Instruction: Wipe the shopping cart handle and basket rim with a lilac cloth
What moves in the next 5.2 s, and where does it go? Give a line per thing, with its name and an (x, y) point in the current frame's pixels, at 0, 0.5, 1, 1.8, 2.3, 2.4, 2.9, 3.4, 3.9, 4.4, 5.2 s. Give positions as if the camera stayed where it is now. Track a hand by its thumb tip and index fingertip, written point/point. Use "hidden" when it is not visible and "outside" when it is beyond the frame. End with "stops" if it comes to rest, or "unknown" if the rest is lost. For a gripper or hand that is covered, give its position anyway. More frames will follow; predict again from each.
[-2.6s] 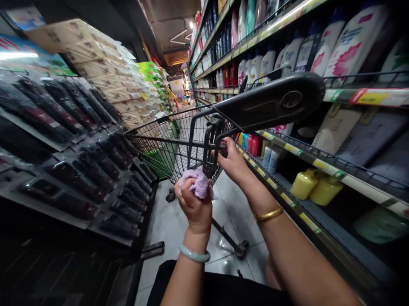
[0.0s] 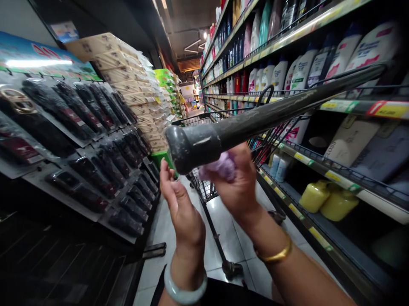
black wire shopping cart: (220, 151) (215, 149) (210, 142) (205, 184) (207, 205) (195, 211) (184, 232) (199, 219) (185, 207) (181, 202) (174, 189)
lilac cloth: (219, 167) (196, 187) (209, 164) (249, 70) (200, 107) (175, 117) (140, 158) (146, 124) (243, 124) (234, 115) (224, 105)
right hand: (205, 168)/(210, 149) (190, 189)/(193, 173) (202, 174)/(209, 150) (230, 94)/(233, 99) (193, 114)/(214, 121) (173, 125)/(183, 121) (129, 184)/(117, 133) (119, 150)/(124, 123) (158, 123)/(169, 120) unknown

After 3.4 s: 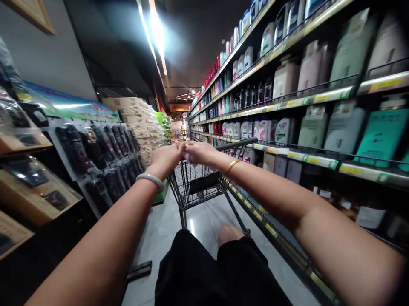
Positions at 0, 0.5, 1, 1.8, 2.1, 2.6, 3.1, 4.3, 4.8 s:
black wire shopping cart: (198, 175) (193, 174) (191, 175) stops
lilac cloth: (189, 151) (208, 152) (207, 150) (205, 147) (209, 143) (204, 146) (209, 151) (200, 155) (195, 158)
left hand: (184, 146)/(179, 152) (180, 150)/(173, 159) (173, 151)/(166, 160) (159, 153)/(154, 162) (161, 152)/(155, 162) (160, 152)/(154, 162) (159, 152)/(153, 162) (182, 149)/(178, 156) (180, 149)/(176, 156)

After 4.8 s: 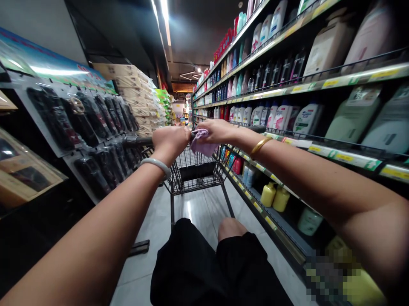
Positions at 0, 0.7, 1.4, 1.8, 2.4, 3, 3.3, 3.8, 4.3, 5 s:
black wire shopping cart: (194, 162) (193, 161) (190, 162) (186, 168) (187, 173) (184, 173) (188, 172) (186, 171) (193, 175) (200, 166)
lilac cloth: (203, 142) (220, 133) (233, 131) (231, 139) (229, 150) (245, 146) (221, 146) (223, 158) (196, 161) (228, 151)
left hand: (185, 129)/(180, 138) (179, 128)/(170, 139) (171, 130)/(161, 141) (154, 133)/(146, 148) (143, 135)/(142, 140) (173, 132)/(163, 147) (170, 132)/(160, 148) (173, 133)/(163, 148) (186, 133)/(177, 140) (185, 131)/(165, 143)
right hand: (202, 138)/(198, 132) (219, 125)/(221, 125) (233, 125)/(236, 126) (229, 132)/(234, 131) (239, 140)/(235, 135) (251, 147)/(250, 136) (220, 148)/(220, 134) (219, 158)/(220, 146) (199, 163)/(194, 158) (228, 159)/(224, 153)

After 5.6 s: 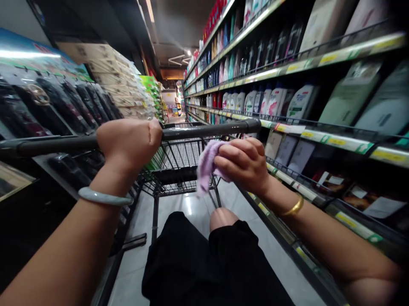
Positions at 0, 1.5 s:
lilac cloth: (210, 164) (218, 129)
left hand: (153, 120)/(143, 135) (132, 118)/(136, 121)
right hand: (217, 160)/(212, 155) (220, 118)/(210, 111)

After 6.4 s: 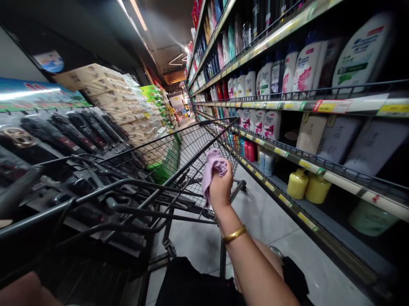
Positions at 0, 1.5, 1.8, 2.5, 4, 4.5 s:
lilac cloth: (213, 173) (209, 174) (191, 176) (193, 180) (185, 175) (185, 182)
right hand: (211, 167)/(214, 162) (211, 168)/(211, 159) (194, 180)/(188, 170) (196, 177)/(193, 169) (189, 177)/(182, 169) (192, 176)/(185, 170)

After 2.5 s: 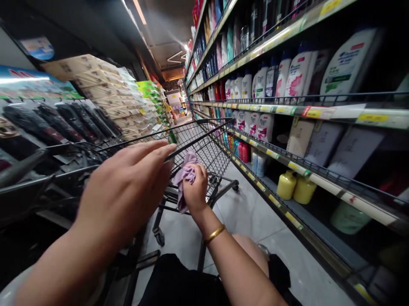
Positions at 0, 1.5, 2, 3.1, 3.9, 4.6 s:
black wire shopping cart: (169, 168) (177, 170) (177, 170) (181, 171) (179, 171) (187, 164)
lilac cloth: (185, 178) (177, 173) (176, 179) (201, 171) (193, 179) (177, 184)
left hand: (169, 166)/(172, 148) (159, 165)/(142, 179) (151, 167)/(136, 181) (148, 169)/(132, 182) (149, 164)/(139, 176) (185, 146)/(172, 159)
right hand: (188, 175)/(185, 168) (180, 174)/(174, 167) (184, 174)/(177, 168) (208, 166)/(207, 157) (196, 176)/(195, 169) (175, 185)/(175, 177)

